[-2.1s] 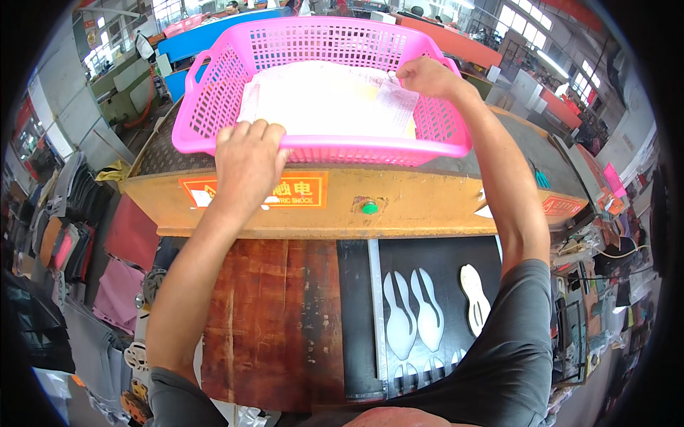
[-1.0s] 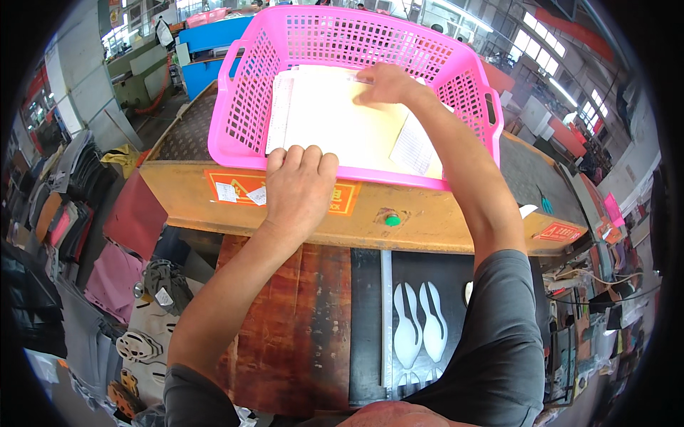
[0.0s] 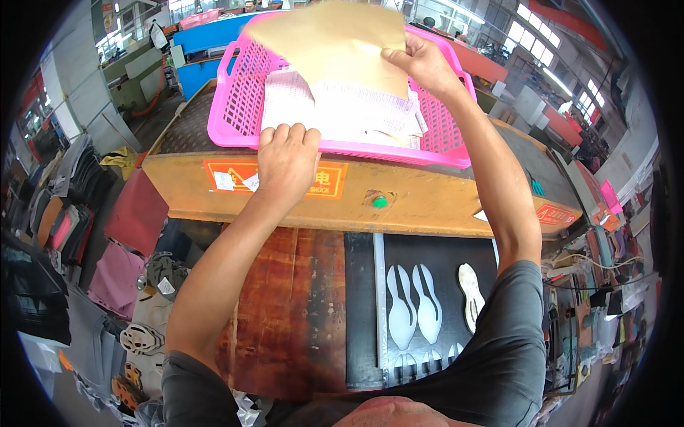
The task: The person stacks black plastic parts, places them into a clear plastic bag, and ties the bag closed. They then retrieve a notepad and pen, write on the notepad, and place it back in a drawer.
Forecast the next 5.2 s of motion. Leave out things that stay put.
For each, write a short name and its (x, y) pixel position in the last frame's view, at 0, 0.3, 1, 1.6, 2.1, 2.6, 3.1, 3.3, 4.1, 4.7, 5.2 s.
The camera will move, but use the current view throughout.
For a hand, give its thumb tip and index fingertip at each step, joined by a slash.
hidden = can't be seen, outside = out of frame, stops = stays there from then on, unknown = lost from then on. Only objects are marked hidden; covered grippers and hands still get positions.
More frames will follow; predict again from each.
pink plastic basket: (342, 96) (342, 91) (332, 99) (361, 117) (361, 117) (345, 95) (349, 93) (352, 97) (351, 103) (346, 94) (319, 135)
yellow notepad with white form: (340, 62) (337, 84) (375, 91) (434, 64) (181, 44) (178, 49) (216, 70) (208, 67) (198, 79) (237, 77) (196, 236)
white paper form pad: (354, 108) (354, 108) (354, 108) (354, 108) (354, 108) (354, 108) (354, 108) (354, 108) (347, 98) (324, 104) hidden
left hand: (315, 151)/(312, 144) (321, 150)/(317, 140) (327, 130)/(319, 109) (376, 104)/(352, 51) (176, 2)/outside (196, 60)/(212, 71) (221, 89)/(217, 110) (217, 92)/(217, 113) (207, 101)/(210, 114) (225, 74)/(224, 93) (184, 280)/(187, 264)
right hand: (391, 40)/(386, 36) (389, 58)/(383, 55) (424, 89)/(418, 82) (473, 37)/(470, 24) (375, 94)/(379, 79) (385, 149)/(389, 139) (397, 151)/(397, 146) (378, 128)/(366, 91) (334, 118)/(318, 72) (312, 116)/(320, 107) (299, 138)/(299, 117)

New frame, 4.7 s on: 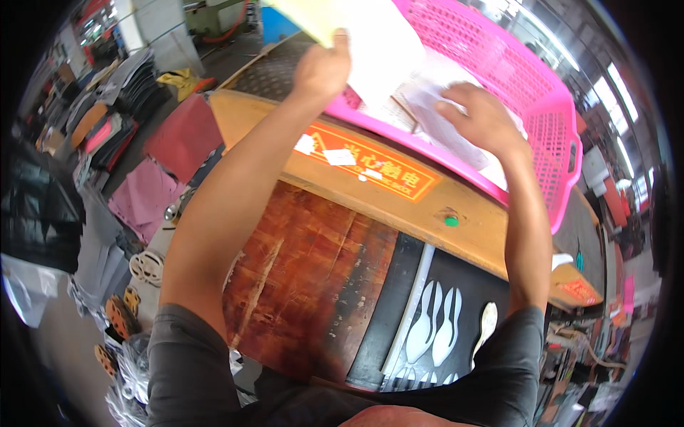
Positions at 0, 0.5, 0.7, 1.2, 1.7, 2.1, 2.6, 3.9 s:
pink plastic basket: (470, 107) (500, 116) stops
yellow notepad with white form: (358, 37) (254, 202) (243, 330) (248, 411) (229, 417) outside stops
white printed paper slip: hidden hidden hidden hidden hidden (202, 406) (204, 417) (220, 418)
left hand: (346, 29)/(332, 48) (232, 242)/(238, 223) (257, 362)/(259, 354) outside/(252, 425) outside/(230, 425) outside stops
right hand: (430, 115)/(436, 106) (419, 139)/(421, 112) (282, 304)/(281, 286) (247, 398)/(248, 395) (207, 408)/(203, 403) (219, 412)/(214, 407) (214, 421)/(208, 420) (223, 420)/(217, 412)

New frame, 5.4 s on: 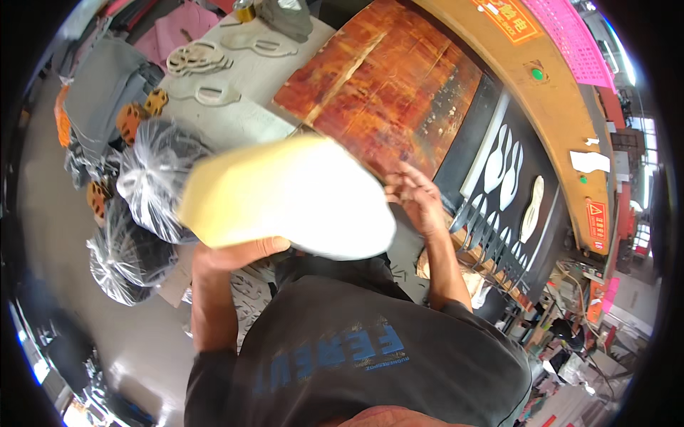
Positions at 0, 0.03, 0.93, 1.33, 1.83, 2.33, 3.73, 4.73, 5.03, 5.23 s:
yellow notepad with white form: (289, 200) (305, 181) (359, 91) (360, 93) (360, 90) (347, 90) (387, 108) stops
red pen: (411, 184) (421, 174) (412, 87) (409, 80) (402, 73) (377, 63) (427, 105) (435, 105) (428, 105) (429, 105)
left hand: (282, 241)/(282, 204) (295, 225)/(297, 187) (352, 105)/(338, 79) (365, 123)/(369, 103) (365, 127)/(366, 107) (344, 119)/(346, 96) (387, 140)/(391, 118) stops
right hand: (400, 179)/(391, 165) (411, 176)/(406, 162) (391, 85)/(387, 77) (386, 85)/(382, 85) (380, 84)/(379, 87) (361, 71)/(360, 72) (401, 100)/(401, 102) stops

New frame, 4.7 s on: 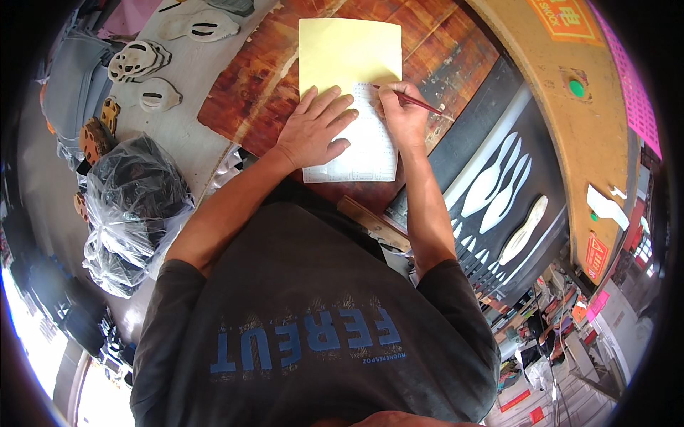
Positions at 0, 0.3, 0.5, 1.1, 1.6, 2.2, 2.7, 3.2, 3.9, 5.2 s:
red pen: (414, 101) (405, 100) (405, 101) (403, 98) (400, 95) (403, 96) (433, 102) (427, 106) (433, 107) (440, 108)
right hand: (379, 88)/(380, 91) (374, 90)/(374, 91) (374, 90)/(373, 92) (371, 88)/(372, 88) (370, 87)/(371, 89) (373, 88)/(373, 90) (400, 85)/(399, 88) (396, 90)/(397, 93) (402, 92)/(402, 94) (408, 95)/(406, 99)

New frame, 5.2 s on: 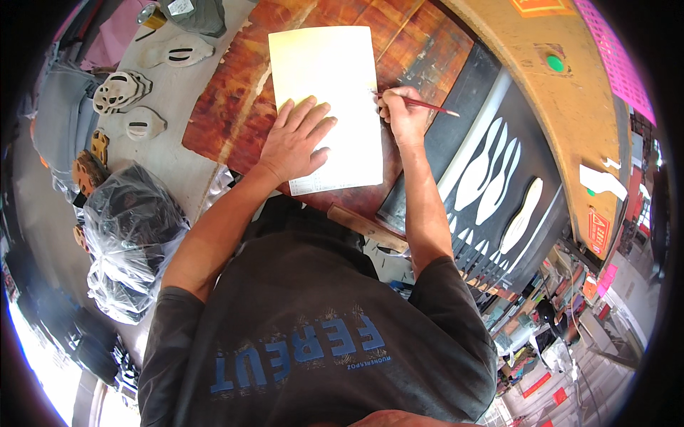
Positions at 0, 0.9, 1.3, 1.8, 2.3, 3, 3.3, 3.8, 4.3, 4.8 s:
yellow notepad with white form: (327, 110) (296, 90) (326, 107) stops
red pen: (420, 104) (371, 148) (371, 150) (401, 162) (413, 125) (378, 111) stops
left hand: (325, 150)/(331, 120) (291, 128)/(304, 100) (324, 110)/(337, 76) outside unknown
right hand: (386, 94)/(384, 99) (369, 141)/(375, 133) (367, 144)/(372, 137) (385, 143)/(386, 135) (384, 109)/(385, 104) (348, 101)/(349, 95) stops

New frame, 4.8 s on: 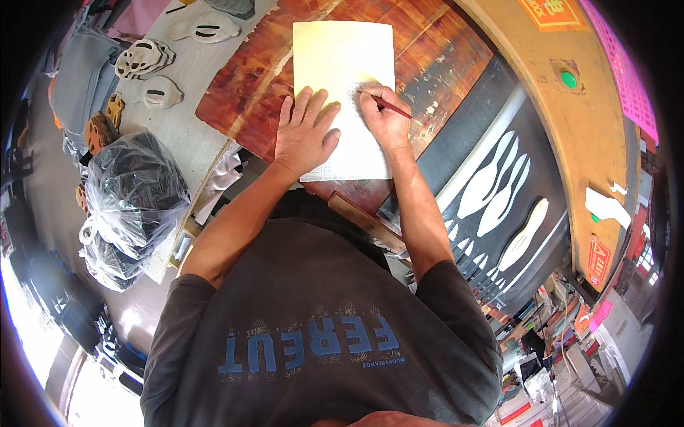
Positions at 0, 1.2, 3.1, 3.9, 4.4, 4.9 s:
red pen: (389, 106) (399, 105) (402, 104) (404, 104) (430, 99) (423, 102)
right hand: (365, 93)/(365, 90) (369, 92)/(370, 90) (373, 92)/(374, 92) (378, 91)/(377, 92) (396, 89)/(395, 90) (390, 92)/(391, 92)

